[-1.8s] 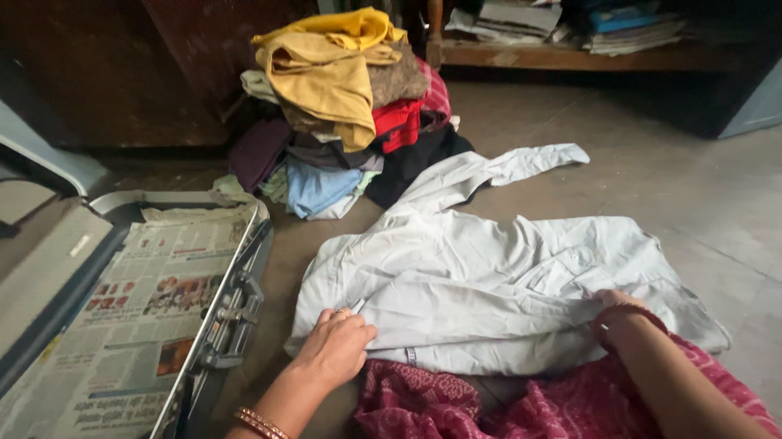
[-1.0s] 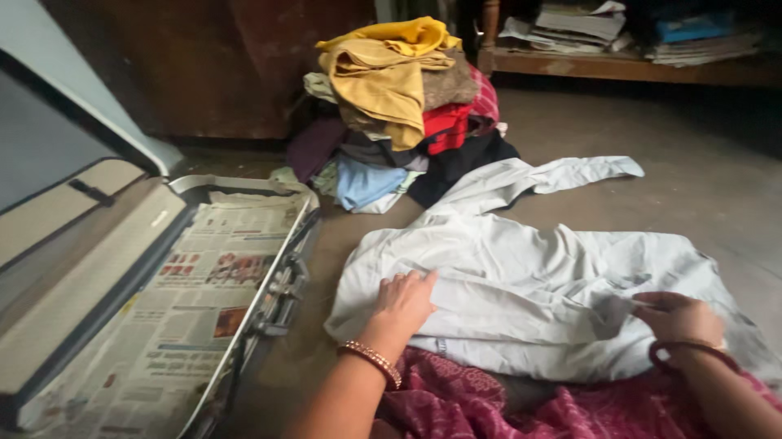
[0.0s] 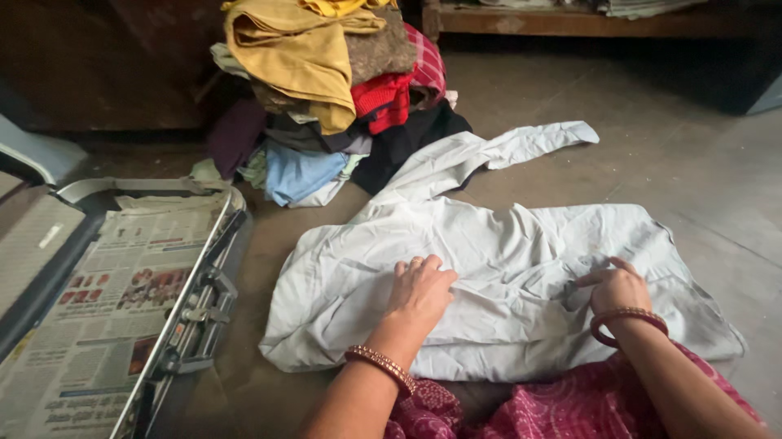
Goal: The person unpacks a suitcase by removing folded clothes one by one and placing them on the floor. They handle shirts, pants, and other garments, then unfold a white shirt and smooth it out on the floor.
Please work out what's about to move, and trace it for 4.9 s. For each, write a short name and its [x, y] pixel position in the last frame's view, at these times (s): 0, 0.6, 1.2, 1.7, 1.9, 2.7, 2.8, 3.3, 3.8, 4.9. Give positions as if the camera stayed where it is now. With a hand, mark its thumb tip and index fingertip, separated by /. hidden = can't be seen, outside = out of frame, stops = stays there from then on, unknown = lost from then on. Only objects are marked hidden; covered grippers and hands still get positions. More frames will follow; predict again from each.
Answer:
left hand: [450, 296]/[450, 285] [445, 293]/[443, 294] [404, 279]/[399, 280] [389, 297]/[372, 278] [376, 315]/[351, 295] [367, 303]/[357, 266] [400, 319]/[396, 285] [438, 350]/[430, 305] [417, 375]/[400, 353] [402, 375]/[398, 361]
right hand: [605, 294]/[580, 282] [589, 294]/[573, 283] [638, 271]/[629, 249] [574, 301]/[617, 307] [580, 323]/[611, 301] [594, 292]/[587, 272] [561, 292]/[557, 283] [542, 318]/[536, 297] [540, 315]/[540, 306] [523, 341]/[522, 333]

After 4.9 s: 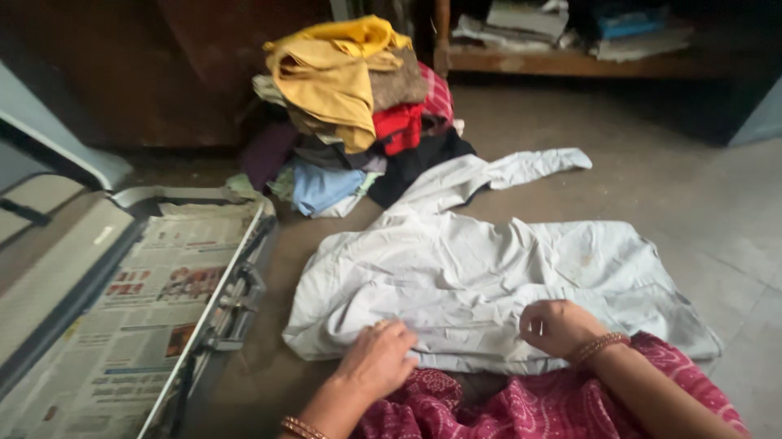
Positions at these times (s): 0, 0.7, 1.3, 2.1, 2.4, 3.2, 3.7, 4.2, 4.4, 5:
white long-sleeved shirt: [486, 290] [474, 293] [484, 281] [491, 288] [472, 282] [470, 280] [471, 290] [483, 290] stops
left hand: [416, 358]/[412, 346] [390, 338]/[390, 337] [329, 339]/[331, 338] [319, 319]/[317, 305] [424, 314]/[425, 287] [476, 360]/[458, 300] [447, 283]/[428, 260] [380, 236]/[370, 236] [380, 251]/[369, 244] [373, 234]/[360, 234]
right hand: [526, 337]/[525, 330] [432, 434]/[415, 418] [471, 374]/[449, 348] [577, 309]/[564, 297] [650, 312]/[661, 287] [686, 310]/[690, 296] [598, 297]/[598, 286] [564, 260]/[559, 228] [572, 261]/[562, 227] [572, 259]/[576, 237]

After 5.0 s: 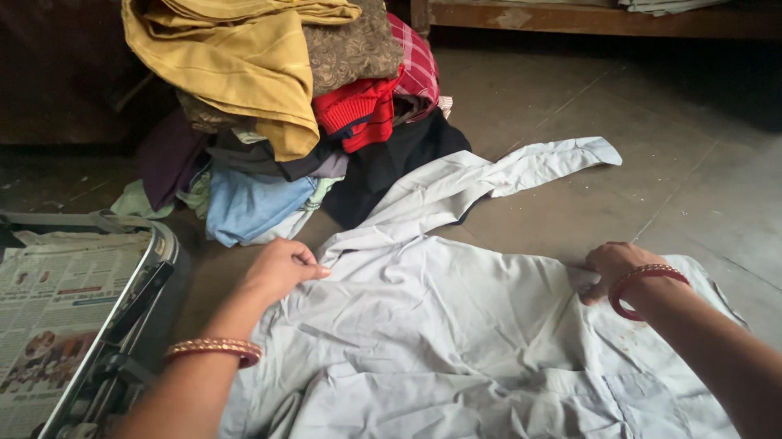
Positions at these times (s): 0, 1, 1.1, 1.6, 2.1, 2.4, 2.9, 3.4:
left hand: [328, 274]/[311, 273] [326, 269]/[290, 235] [331, 266]/[288, 218] [348, 338]/[308, 314] outside/[294, 380] outside/[292, 418] [272, 391]/[230, 407] [241, 385]/[254, 361]
right hand: [588, 304]/[591, 269] [620, 263]/[621, 249] [630, 259]/[623, 248] [518, 321]/[511, 314] [515, 362]/[512, 303] [521, 382]/[517, 307] [534, 349]/[546, 307] [509, 381]/[539, 309]

